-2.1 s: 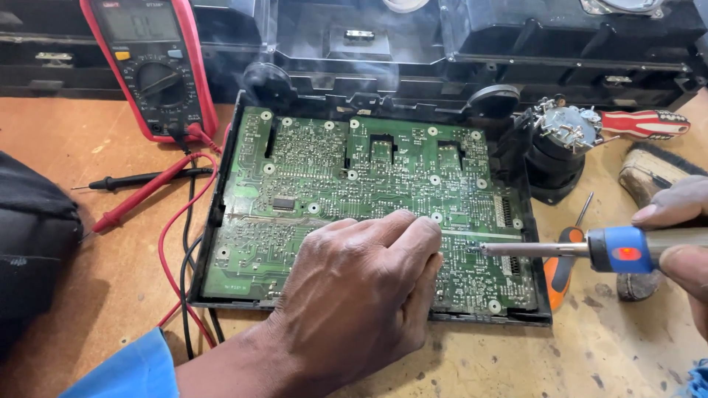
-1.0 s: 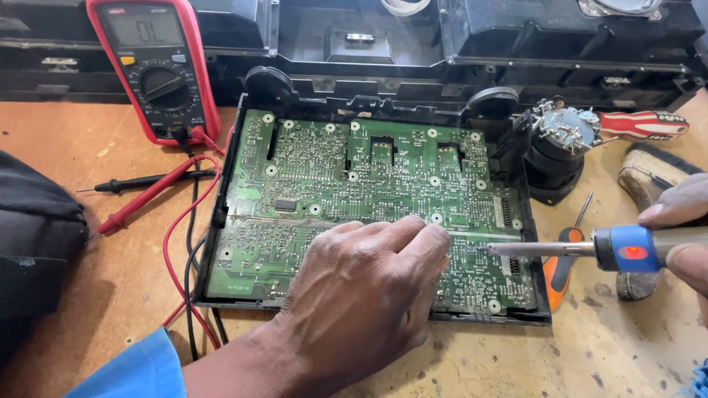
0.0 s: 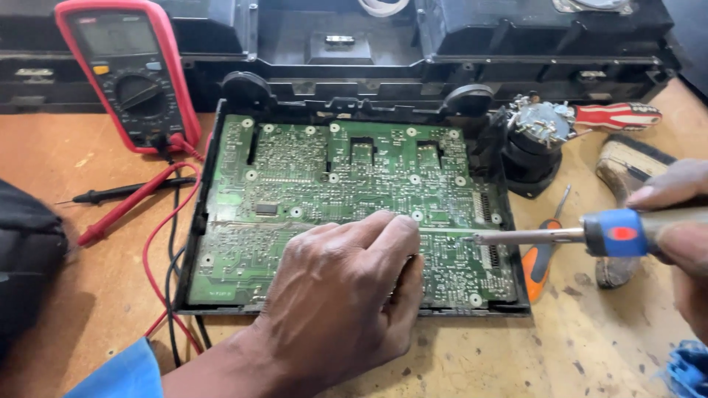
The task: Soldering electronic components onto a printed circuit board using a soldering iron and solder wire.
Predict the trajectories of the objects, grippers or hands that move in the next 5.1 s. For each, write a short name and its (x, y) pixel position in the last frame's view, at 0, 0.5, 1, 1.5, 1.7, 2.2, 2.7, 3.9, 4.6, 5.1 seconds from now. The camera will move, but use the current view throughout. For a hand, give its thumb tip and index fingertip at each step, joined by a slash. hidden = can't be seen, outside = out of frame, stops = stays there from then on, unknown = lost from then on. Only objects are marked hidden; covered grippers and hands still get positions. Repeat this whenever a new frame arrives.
blue and grey soldering iron: hidden (610, 239) (591, 244) (588, 253) (588, 253) (593, 261) (598, 261) (601, 253) (597, 253) (594, 254)
left hand: (416, 257)/(402, 269) (423, 263)/(406, 272) (425, 265)/(407, 273) (423, 264)/(402, 275) (423, 264)/(403, 276) (423, 264)/(404, 275) (423, 264)/(405, 275) (437, 263)/(419, 276) stops

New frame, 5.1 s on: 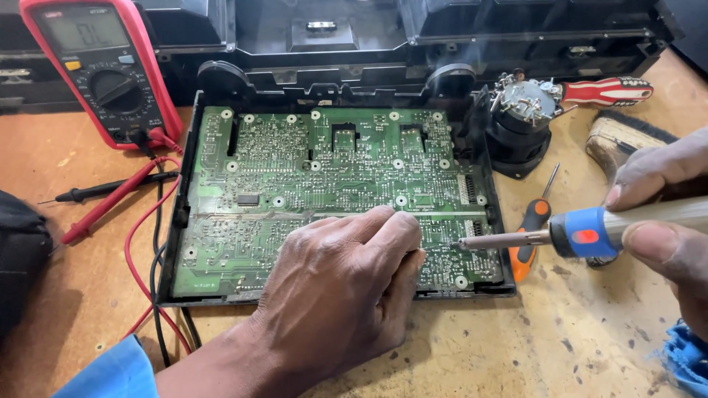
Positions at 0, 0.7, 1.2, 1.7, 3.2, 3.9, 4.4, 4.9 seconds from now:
blue and grey soldering iron: (584, 233) (587, 238) (584, 238) (599, 234) (589, 239) (598, 244) (587, 247) (596, 251)
right hand: (632, 225)/(623, 186) (642, 231)/(625, 193) (633, 229)/(621, 194) (646, 227)/(634, 192) (640, 233)/(624, 200) (649, 240)/(634, 208) (640, 244)/(625, 211) (643, 250)/(631, 213)

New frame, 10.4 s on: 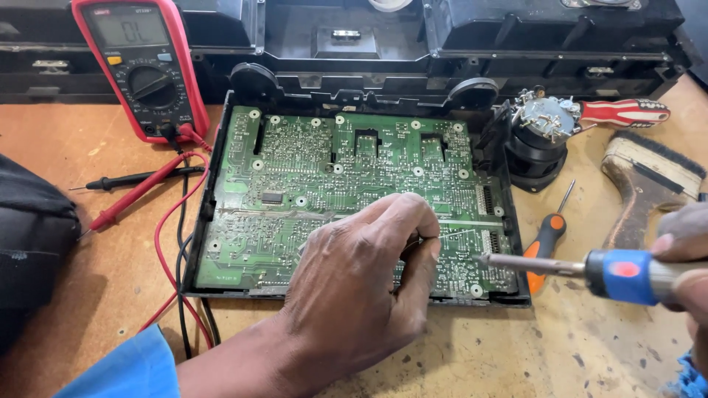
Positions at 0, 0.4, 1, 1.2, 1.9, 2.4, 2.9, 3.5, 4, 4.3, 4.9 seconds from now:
blue and grey soldering iron: (624, 276) (596, 263) (534, 235) (531, 249) (575, 197) (552, 143) (533, 181) (552, 180) (546, 171) (569, 160) (430, 206)
solder wire: (431, 238) (443, 231) (484, 299) (495, 303) (356, 155) (348, 199) (369, 189) (356, 171) (369, 212) (359, 214) (357, 220)
thin flat metal blade: hidden hidden hidden hidden (369, 286) (369, 286) (369, 286) (369, 286) (369, 286) (371, 290) (346, 303)
left hand: (430, 247)/(426, 250) (436, 232)/(436, 242) (481, 307)/(471, 303) (487, 306)/(486, 301) (344, 173)/(352, 175) (348, 202)/(339, 216) (359, 196)/(352, 206) (355, 173)/(344, 195) (351, 223)/(353, 226) (352, 221)/(347, 237) (361, 222)/(348, 239)

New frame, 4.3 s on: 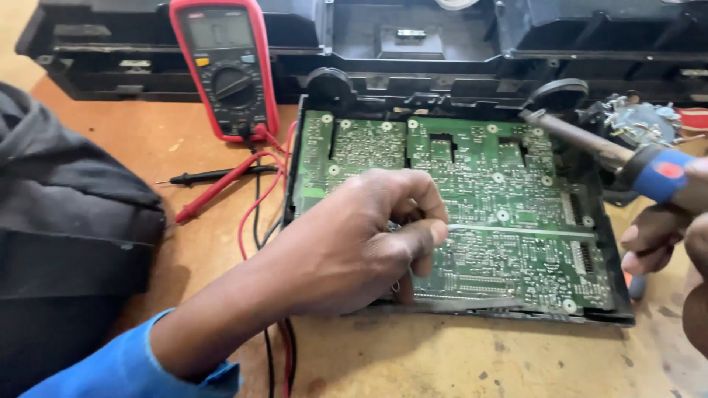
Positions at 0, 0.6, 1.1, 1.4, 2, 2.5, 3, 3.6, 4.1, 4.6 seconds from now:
blue and grey soldering iron: (658, 174) (528, 223) (563, 190) (561, 187) (555, 188) (554, 179) (599, 189) outside hidden hidden
solder wire: (447, 227) (444, 233) (457, 250) (464, 260) (480, 280) (481, 279) (493, 256) (480, 133) (452, 178) (443, 191)
thin flat metal blade: (454, 304) (429, 316) (486, 300) (501, 298) (485, 287) (488, 283) (503, 260) (548, 190) (672, 175) (672, 175)
left hand: (438, 232)/(434, 249) (447, 235)/(433, 251) (471, 301)/(450, 295) (447, 313)/(452, 311) (431, 279)/(425, 289) (439, 273)/(439, 300) (481, 253)/(470, 273) (476, 161)/(485, 158) (451, 185)/(435, 208) (440, 194)/(426, 199)
right hand: (679, 233)/(656, 180) (493, 319)/(523, 247) (539, 270)/(562, 228) (532, 273)/(561, 221) (534, 272)/(564, 216) (529, 286)/(568, 207) (548, 286)/(606, 224) (647, 202)/(668, 171) (693, 173)/(703, 156) unknown

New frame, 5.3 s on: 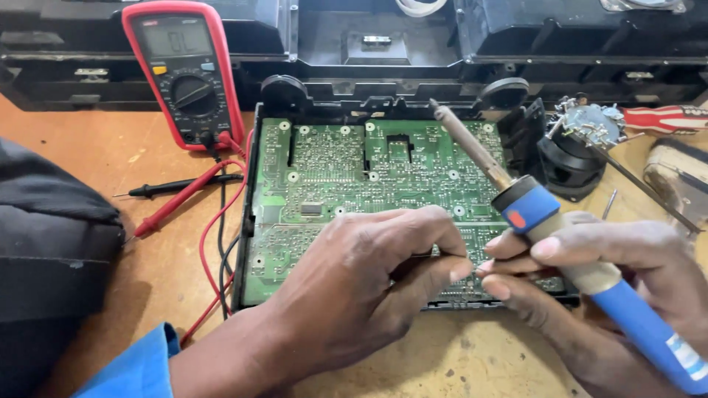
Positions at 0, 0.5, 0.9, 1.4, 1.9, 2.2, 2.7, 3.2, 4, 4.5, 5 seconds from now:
blue and grey soldering iron: (529, 208) (587, 190) (595, 201) (562, 208) (550, 224) (548, 228) (537, 229) (537, 226) (540, 228) (552, 227) (571, 214)
solder wire: (472, 269) (396, 198) (403, 200) (410, 198) (410, 199) (411, 198) (402, 198) (392, 207) (392, 215) (394, 214) (395, 210)
left hand: (467, 264)/(447, 269) (389, 199)/(377, 211) (395, 207)/(381, 216) (400, 202)/(387, 214) (403, 203)/(387, 213) (407, 203)/(389, 211) (400, 202)/(388, 212) (399, 211)/(391, 221) (397, 220)/(382, 229) (406, 215)/(388, 225) (403, 214)/(391, 223)
right hand: (498, 289)/(561, 236) (635, 219)/(620, 191) (653, 208)/(624, 182) (613, 206)/(591, 183) (598, 243)/(580, 203) (596, 257)/(583, 210) (579, 251)/(564, 213) (566, 241)/(548, 218) (577, 242)/(565, 207) (599, 242)/(585, 206) (624, 218)/(607, 196)

